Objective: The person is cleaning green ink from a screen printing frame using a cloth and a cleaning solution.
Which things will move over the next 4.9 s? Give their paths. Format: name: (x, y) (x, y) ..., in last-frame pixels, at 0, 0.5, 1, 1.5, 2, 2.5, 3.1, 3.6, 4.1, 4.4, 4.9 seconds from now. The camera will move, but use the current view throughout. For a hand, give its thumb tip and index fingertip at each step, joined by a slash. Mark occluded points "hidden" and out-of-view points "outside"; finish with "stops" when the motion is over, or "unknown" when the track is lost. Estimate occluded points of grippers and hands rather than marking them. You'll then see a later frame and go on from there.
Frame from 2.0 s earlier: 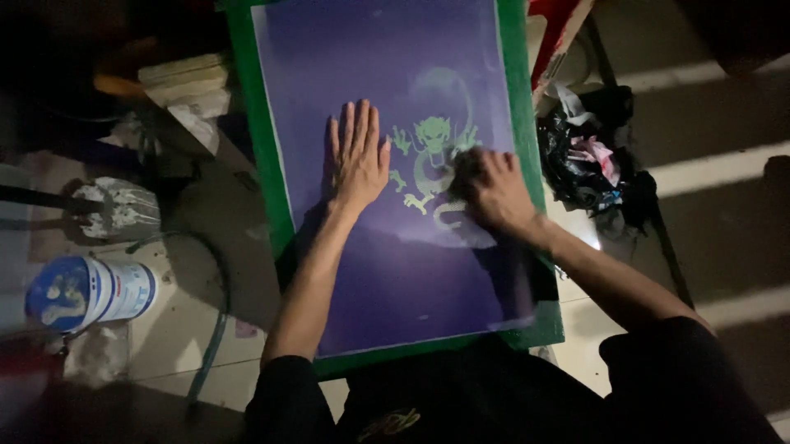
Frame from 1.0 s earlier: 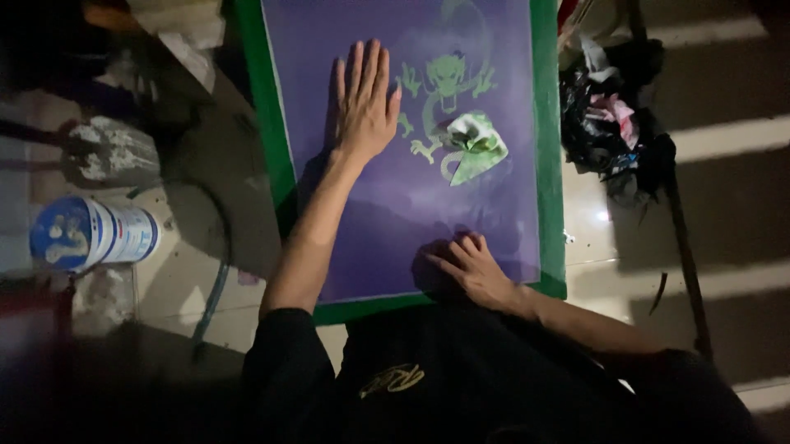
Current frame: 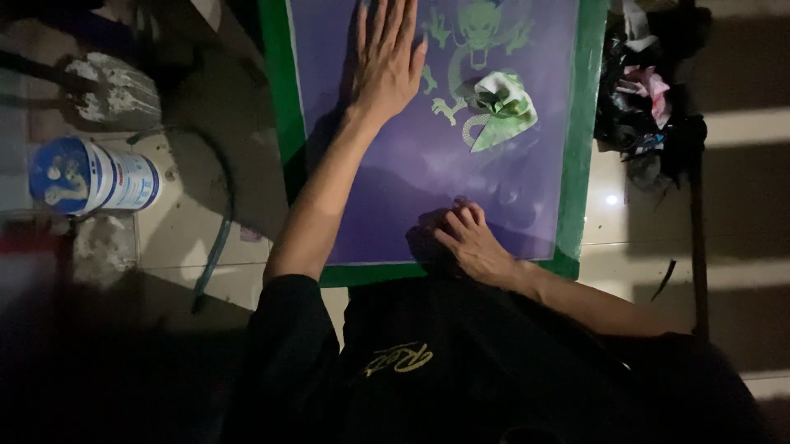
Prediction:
right hand: (453, 250)/(436, 230) (447, 248)/(420, 228) (447, 245)/(428, 228) (443, 248)/(425, 233) (442, 243)/(431, 233) (435, 250)/(424, 236) (425, 248)/(422, 233) (424, 238)/(425, 236) (440, 248)/(429, 236) (441, 247)/(434, 238) (440, 240)/(427, 226)

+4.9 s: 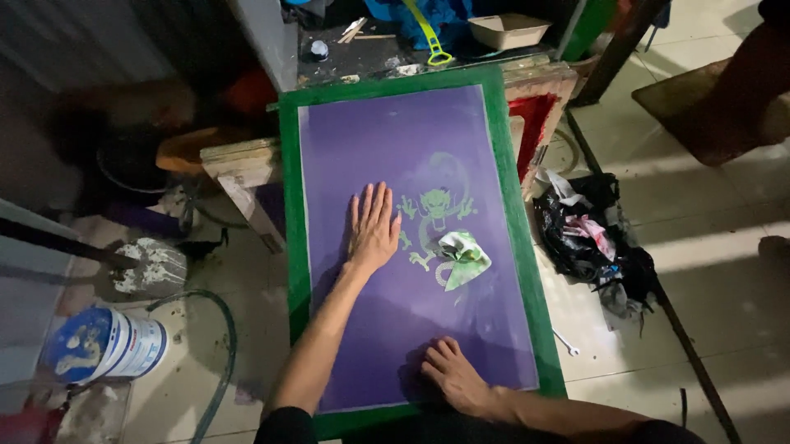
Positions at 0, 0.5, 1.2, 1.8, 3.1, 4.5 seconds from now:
right hand: (431, 376)/(418, 363) (432, 382)/(417, 369) (418, 378)/(411, 361) (434, 379)/(420, 366) (608, 265)/(610, 270) (591, 259)/(592, 249)

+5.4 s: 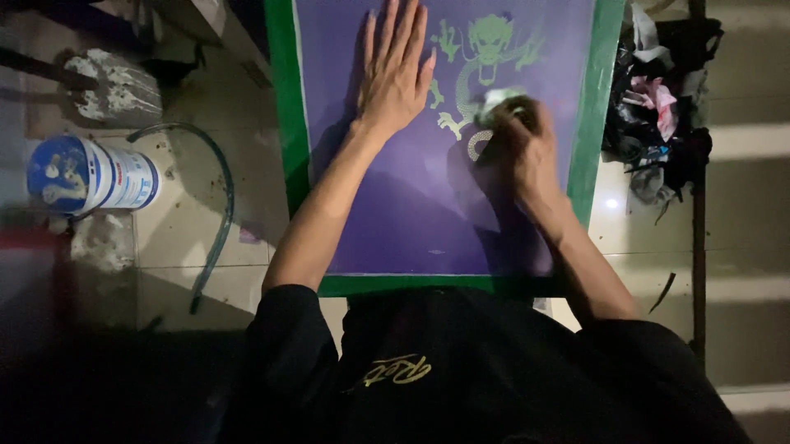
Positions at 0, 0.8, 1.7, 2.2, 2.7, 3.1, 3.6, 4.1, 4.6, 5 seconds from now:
green-stained white cloth: (501, 109) (445, 213) (510, 206) (533, 167) (506, 148) (531, 83) (514, 49) (490, 38) (455, 29) outside
left hand: (434, 56)/(422, 6) (434, 56)/(422, 5) (433, 57)/(421, 4) (432, 59)/(431, 9) (429, 62)/(426, 10) (433, 63)/(427, 11) (431, 62)/(428, 17) (428, 62)/(423, 15) (427, 64)/(417, 16) (419, 62)/(410, 12)
right hand: (495, 130)/(492, 111) (467, 238)/(443, 223) (544, 213)/(512, 198) (547, 181)/(541, 157) (548, 120)/(524, 120) (522, 110)/(521, 95) (504, 83)/(494, 87) (489, 52)/(485, 54) (464, 39)/(463, 38) (463, 25)/(456, 0)

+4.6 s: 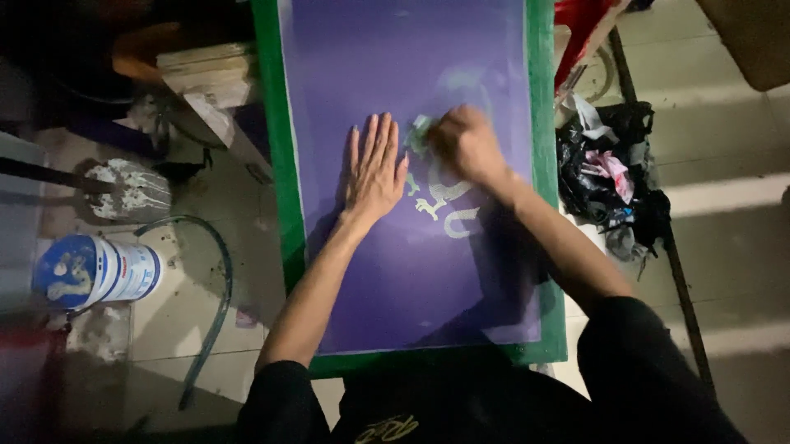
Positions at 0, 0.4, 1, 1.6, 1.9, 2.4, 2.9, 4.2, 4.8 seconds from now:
green-stained white cloth: (426, 132) (430, 95) (482, 60) (476, 105) (489, 90) (508, 31) (473, 45) (472, 144) (445, 162)
left hand: (406, 157)/(395, 122) (400, 157)/(389, 121) (416, 176)/(416, 140) (428, 192)/(431, 161) (426, 192)/(430, 161) (426, 195)/(430, 164) (425, 193)/(431, 162) (409, 164)/(404, 135) (405, 164)/(404, 136)
right hand: (435, 138)/(434, 137) (432, 128)/(424, 111) (482, 72)/(477, 67) (483, 104)/(472, 100) (502, 86)/(493, 77) (500, 27)/(500, 24) (485, 69)/(478, 57) (462, 150)/(460, 154) (445, 151)/(445, 155)

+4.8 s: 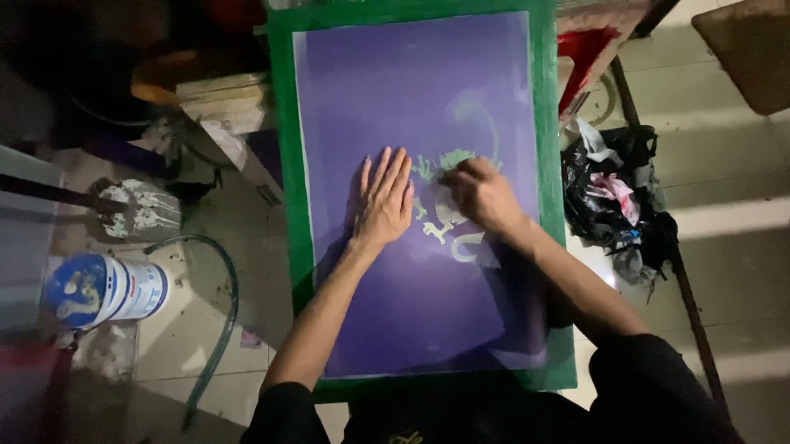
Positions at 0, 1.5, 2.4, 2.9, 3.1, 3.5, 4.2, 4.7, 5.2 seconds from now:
green-stained white cloth: (449, 183) (433, 218) (457, 247) (481, 248) (499, 195) (476, 160) (476, 172) (459, 168) (460, 173)
left hand: (411, 184)/(410, 156) (404, 180)/(406, 154) (423, 191)/(413, 155) (430, 213)/(425, 174) (449, 244)/(443, 206) (468, 304)/(471, 268) (467, 307)/(471, 270) (466, 298)/(470, 262) (457, 265)/(457, 229)
right hand: (450, 171)/(450, 176) (441, 217)/(432, 207) (458, 255)/(459, 241) (482, 251)/(476, 236) (497, 198)/(492, 191) (465, 168)/(463, 169) (472, 175)/(464, 174) (451, 170)/(447, 171) (461, 173)/(454, 170)

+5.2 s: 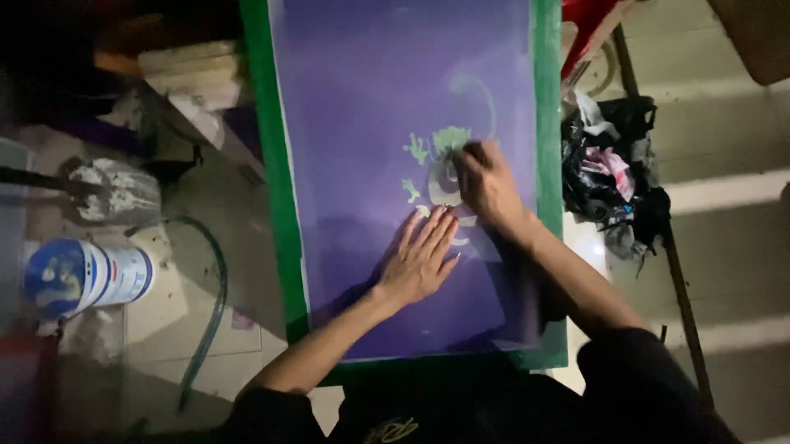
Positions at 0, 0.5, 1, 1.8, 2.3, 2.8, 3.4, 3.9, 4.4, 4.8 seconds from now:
green-stained white cloth: (459, 159) (496, 168) (447, 171) (430, 146) (420, 197) (451, 233) (482, 249) (511, 202) (501, 199) (476, 205)
left hand: (459, 256)/(458, 219) (462, 258)/(461, 220) (463, 264)/(467, 234) (470, 285)/(474, 266) (444, 277)/(445, 266) (385, 191)/(373, 158) (384, 197)/(370, 162) stops
right hand: (461, 160)/(453, 156) (494, 168)/(487, 167) (460, 170)/(454, 159) (427, 153)/(421, 148) (425, 190)/(418, 188) (457, 236)/(457, 232) (492, 255)/(482, 238) (507, 213)/(501, 199) (495, 206)/(485, 200) (469, 213)/(461, 205)

